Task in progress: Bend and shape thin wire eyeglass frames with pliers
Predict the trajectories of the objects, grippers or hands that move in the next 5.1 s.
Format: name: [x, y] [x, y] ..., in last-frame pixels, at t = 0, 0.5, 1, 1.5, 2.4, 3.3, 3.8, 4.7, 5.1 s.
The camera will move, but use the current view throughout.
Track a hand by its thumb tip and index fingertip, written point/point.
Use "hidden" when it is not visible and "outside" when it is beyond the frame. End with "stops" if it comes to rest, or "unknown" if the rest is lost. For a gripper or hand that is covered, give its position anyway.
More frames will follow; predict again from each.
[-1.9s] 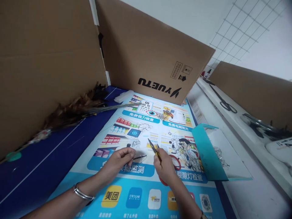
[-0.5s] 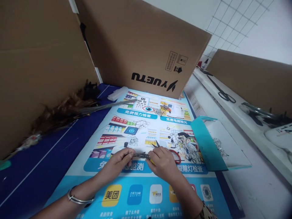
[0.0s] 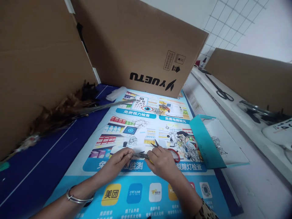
left hand: [133, 153]/[133, 159] [132, 153]/[134, 157] [130, 149]/[132, 152] [129, 148]/[132, 152] [130, 150]/[131, 154] [130, 150]/[130, 155] [129, 150]/[130, 154] [132, 155]/[133, 155] [132, 153]/[133, 155]
right hand: [147, 159]/[149, 157] [146, 159]/[148, 157] [146, 159]/[147, 159] [147, 157]/[148, 157] [145, 162]/[146, 160] [144, 163]/[148, 163] [144, 162]/[148, 163] [144, 162]/[148, 166] [145, 162]/[149, 166]

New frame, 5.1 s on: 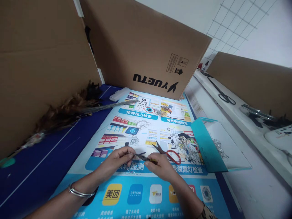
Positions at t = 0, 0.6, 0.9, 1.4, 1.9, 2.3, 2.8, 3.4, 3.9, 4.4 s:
left hand: [134, 154]/[135, 156] [134, 154]/[133, 158] [134, 155]/[133, 159] stops
right hand: [146, 162]/[151, 167] [147, 162]/[148, 159] [148, 162]/[148, 158] [148, 161]/[151, 159] [149, 160]/[151, 158] [149, 161]/[152, 158] [150, 161]/[152, 160] [149, 162]/[152, 162] [148, 163]/[151, 161] [147, 164]/[151, 165]

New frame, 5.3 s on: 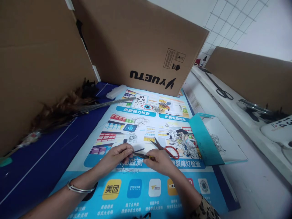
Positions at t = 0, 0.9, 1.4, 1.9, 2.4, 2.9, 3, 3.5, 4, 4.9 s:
yellow-handled pliers: [145, 156] [143, 158] [142, 159] [142, 158] [141, 159] [141, 161] stops
thin wire eyeglass frames: [130, 158] [128, 160] [127, 161] [127, 160] [127, 162] stops
right hand: [145, 161]/[150, 162] [143, 164]/[147, 164] [142, 163]/[149, 165] [142, 162]/[148, 165] [141, 164]/[148, 167] [140, 166]/[142, 163] stops

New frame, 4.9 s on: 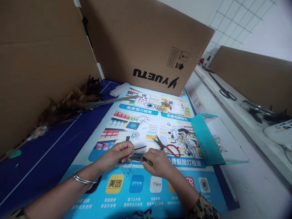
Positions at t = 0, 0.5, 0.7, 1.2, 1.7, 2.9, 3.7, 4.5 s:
yellow-handled pliers: [143, 159] [152, 147] [152, 147] [152, 148] [151, 148] [146, 151] stops
thin wire eyeglass frames: [128, 159] [130, 154] [131, 155] [132, 156] [132, 155] [140, 158] [138, 160] [141, 156]
left hand: [133, 148]/[132, 153] [133, 145]/[132, 151] [133, 146]/[133, 151] [135, 148]/[137, 152] [133, 146]/[136, 150] [135, 156]/[141, 150] [135, 159]/[142, 150] [135, 158]/[141, 147]
right hand: [143, 163]/[144, 159] [151, 151]/[153, 148] [152, 151]/[155, 148] [152, 152]/[155, 149] [150, 154]/[154, 149] [144, 158]/[143, 153] [142, 161]/[141, 153] [146, 155]/[147, 154]

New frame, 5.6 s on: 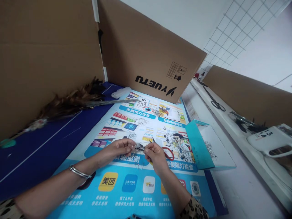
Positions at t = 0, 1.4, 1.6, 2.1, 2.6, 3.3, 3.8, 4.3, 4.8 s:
left hand: [133, 148]/[136, 146] [134, 151]/[133, 152] [134, 151]/[133, 151] [132, 147]/[131, 147] [131, 145]/[131, 147] [131, 146]/[131, 147] [133, 150]/[134, 149] [133, 152]/[134, 153] [135, 157]/[137, 157]

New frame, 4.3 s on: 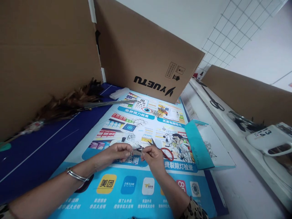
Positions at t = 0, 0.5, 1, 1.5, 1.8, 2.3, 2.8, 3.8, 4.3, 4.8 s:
thin wire eyeglass frames: [135, 153] [137, 155] [140, 150] [139, 160] [139, 154] [141, 143] [141, 145] [142, 143] [141, 146] [139, 146]
left hand: [131, 153]/[132, 155] [133, 158]/[136, 158] [135, 151]/[137, 151] [138, 157]/[138, 159] [135, 147]/[140, 149] [135, 143]/[135, 142] [137, 144]/[134, 147] [136, 144]/[134, 146] [138, 146]/[136, 146] [136, 145]/[137, 144]
right hand: [143, 153]/[144, 152] [146, 153]/[143, 155] [149, 153]/[149, 153] [149, 148]/[143, 149] [147, 143]/[146, 144] [151, 141]/[149, 142] [152, 140]/[148, 143] [154, 140]/[152, 140] [147, 146]/[146, 147] [143, 149]/[141, 151]

